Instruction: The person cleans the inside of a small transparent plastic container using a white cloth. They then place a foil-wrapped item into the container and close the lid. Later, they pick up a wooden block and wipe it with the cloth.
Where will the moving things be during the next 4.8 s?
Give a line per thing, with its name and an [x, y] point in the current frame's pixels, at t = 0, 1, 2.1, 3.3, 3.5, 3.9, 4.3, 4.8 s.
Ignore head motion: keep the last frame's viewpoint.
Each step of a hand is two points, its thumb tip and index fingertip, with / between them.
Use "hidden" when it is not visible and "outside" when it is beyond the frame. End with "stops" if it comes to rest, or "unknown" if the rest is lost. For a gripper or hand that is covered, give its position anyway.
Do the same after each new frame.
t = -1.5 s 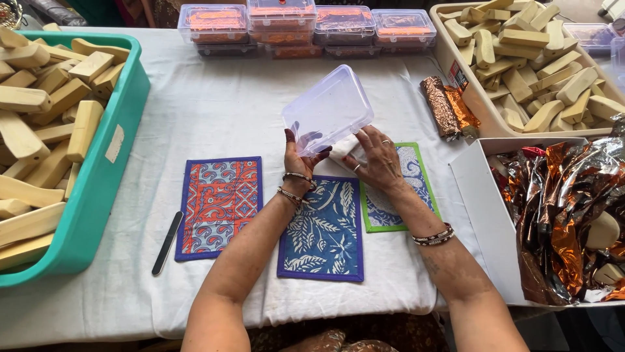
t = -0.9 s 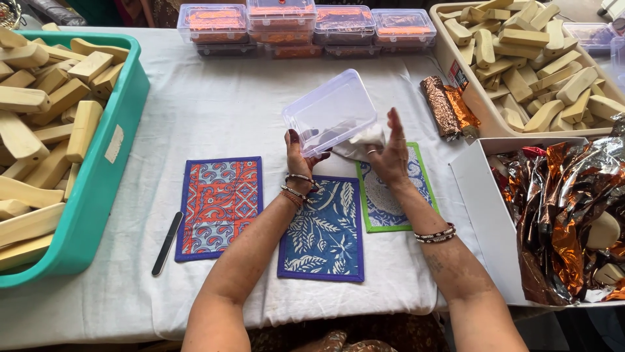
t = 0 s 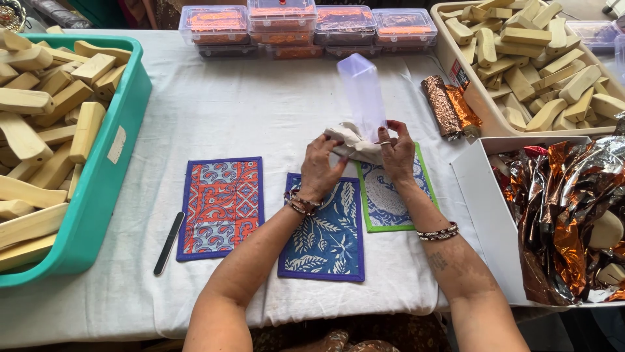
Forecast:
clear plastic hinged container: [362, 98] [330, 116] [366, 111] [385, 107] [385, 107] [381, 110] [380, 108] [323, 147]
white cloth: [353, 144] [333, 149] [354, 163] [192, 125] [144, 119] [194, 147] [199, 153] [177, 157]
left hand: [346, 154]/[340, 140] [350, 172]/[345, 157] [351, 174]/[337, 131] [111, 102]/[100, 94] [89, 115]/[60, 104] [163, 124]/[153, 111] [177, 135]/[161, 122] [297, 167]/[294, 117]
right hand: [377, 130]/[386, 122] [344, 157]/[357, 125] [383, 130]/[377, 125] [399, 129]/[391, 124] [398, 129]/[390, 124] [395, 130]/[389, 126] [387, 133]/[389, 126] [344, 166]/[348, 143]

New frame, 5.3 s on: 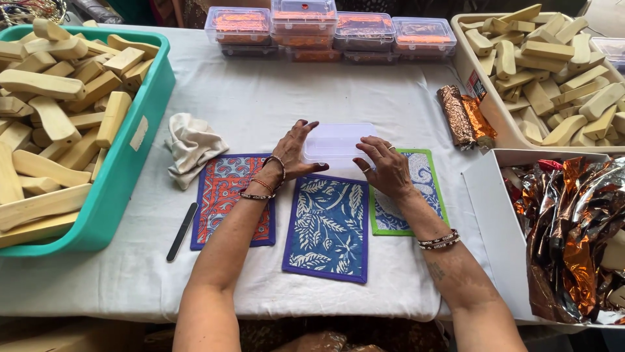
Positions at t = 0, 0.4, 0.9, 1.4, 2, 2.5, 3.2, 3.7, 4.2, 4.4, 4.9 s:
clear plastic hinged container: [338, 148] [339, 147] [349, 152] [345, 149] [349, 157] [341, 157] stops
copper-brown foil-wrapped bar: [456, 116] [456, 116] [456, 116] [456, 116] [456, 116] [456, 116] [456, 116] [456, 116] [452, 109] [448, 108] [447, 107]
left hand: [326, 170]/[317, 123] [325, 171]/[316, 122] [330, 175]/[328, 136] [322, 154]/[316, 121] [314, 136]/[311, 140] [315, 141]/[290, 109] stops
right hand: [355, 163]/[359, 146] [360, 157]/[367, 142] [385, 140]/[386, 133] [373, 154]/[376, 132] [388, 149]/[398, 127] [381, 140]/[382, 142] [401, 132]/[404, 132] [453, 134]/[466, 120] [449, 138]/[467, 122] [449, 132]/[464, 121] [462, 127]/[467, 119]

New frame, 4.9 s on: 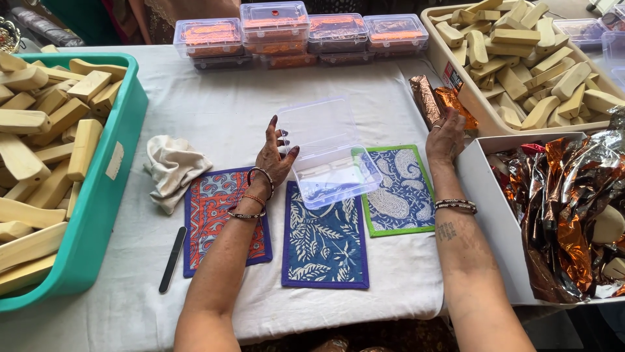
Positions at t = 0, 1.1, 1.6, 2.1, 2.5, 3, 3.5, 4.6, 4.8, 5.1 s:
copper-brown foil-wrapped bar: [426, 102] [430, 108] [424, 86] [340, 161] [336, 182] stops
orange foil-wrapped bar: [457, 108] [457, 108] [457, 108] [457, 108] [457, 108] [457, 108] [449, 108] [433, 106] [427, 107] [427, 108]
left hand: [298, 147]/[273, 115] [308, 154]/[293, 128] [312, 158]/[300, 133] [304, 158]/[298, 133] stops
right hand: [442, 120]/[446, 111] [429, 126]/[449, 114] [444, 105]/[445, 104] [369, 127]/[361, 137] [347, 158]/[357, 163] [401, 113]/[411, 106] [443, 126]/[459, 107] [435, 123]/[449, 113] [436, 121]/[445, 111] [444, 118]/[446, 114]

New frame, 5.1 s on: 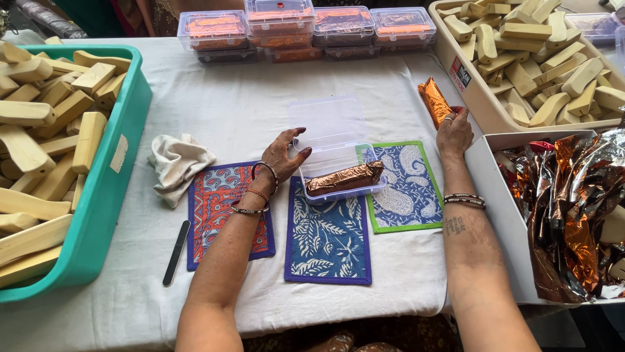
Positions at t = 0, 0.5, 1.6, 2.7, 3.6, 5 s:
orange foil-wrapped bar: [436, 103] [440, 102] [430, 105] [364, 128] [335, 163] [340, 161]
right hand: [452, 113]/[455, 109] [446, 116]/[454, 110] [438, 117]/[445, 107] [388, 126]/[379, 112] [350, 154]/[349, 150] [368, 152]/[365, 152]

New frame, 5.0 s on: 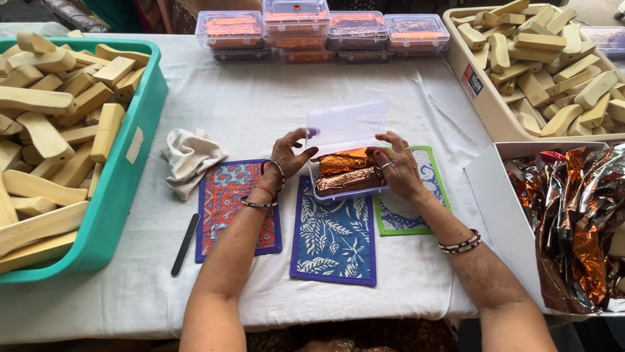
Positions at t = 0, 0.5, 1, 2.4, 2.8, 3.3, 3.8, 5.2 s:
clear plastic hinged container: [349, 154] [350, 171] [345, 171] [351, 157] [350, 149] stops
copper-brown foil-wrapped bar: [350, 181] [350, 181] [350, 181] [348, 163] [348, 154] stops
orange foil-wrapped bar: [348, 161] [348, 161] [348, 161] [353, 148] [353, 140] stops
left hand: [320, 151]/[315, 129] [310, 153]/[324, 152] [325, 167]/[327, 150] [327, 182]/[335, 142] [326, 168]/[332, 140] [327, 165]/[330, 135] [325, 166]/[325, 132] [326, 166]/[323, 140]
right hand: [376, 154]/[372, 153] [413, 142]/[395, 139] [363, 177]/[366, 159] [358, 178]/[353, 157] [359, 183]/[357, 153] [362, 177]/[358, 149] [361, 175]/[358, 149] [390, 143]/[388, 134]

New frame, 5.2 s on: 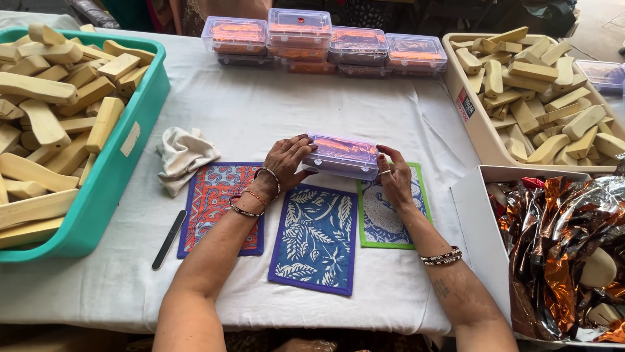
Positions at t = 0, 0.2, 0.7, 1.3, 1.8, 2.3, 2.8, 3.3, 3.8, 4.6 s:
clear plastic hinged container: [341, 156] [346, 159] [356, 147] [351, 147] [347, 146] [347, 146] [342, 121] [382, 40] [372, 35] [371, 26]
copper-brown foil-wrapped bar: [340, 161] [346, 164] [356, 152] [351, 156] [346, 155] [346, 156] [342, 130] hidden hidden hidden
orange foil-wrapped bar: [343, 149] [347, 151] [357, 136] [352, 135] [348, 136] [348, 136] [343, 111] [384, 30] [373, 26] [373, 19]
left hand: [316, 172]/[315, 146] [324, 179]/[323, 153] [310, 163]/[314, 133] [327, 162]/[314, 139] [323, 161]/[309, 137] [321, 159]/[310, 138] [315, 134]/[306, 122] [366, 44]/[358, 40] [353, 48]/[339, 50] [380, 70]/[368, 43]
right hand: [380, 156]/[380, 147] [380, 157]/[380, 145] [388, 155]/[395, 141] [382, 162]/[394, 134] [378, 163]/[385, 137] [379, 160]/[385, 136] [389, 147]/[379, 140] [380, 152]/[376, 145] [378, 156]/[375, 148] [376, 156]/[371, 154]

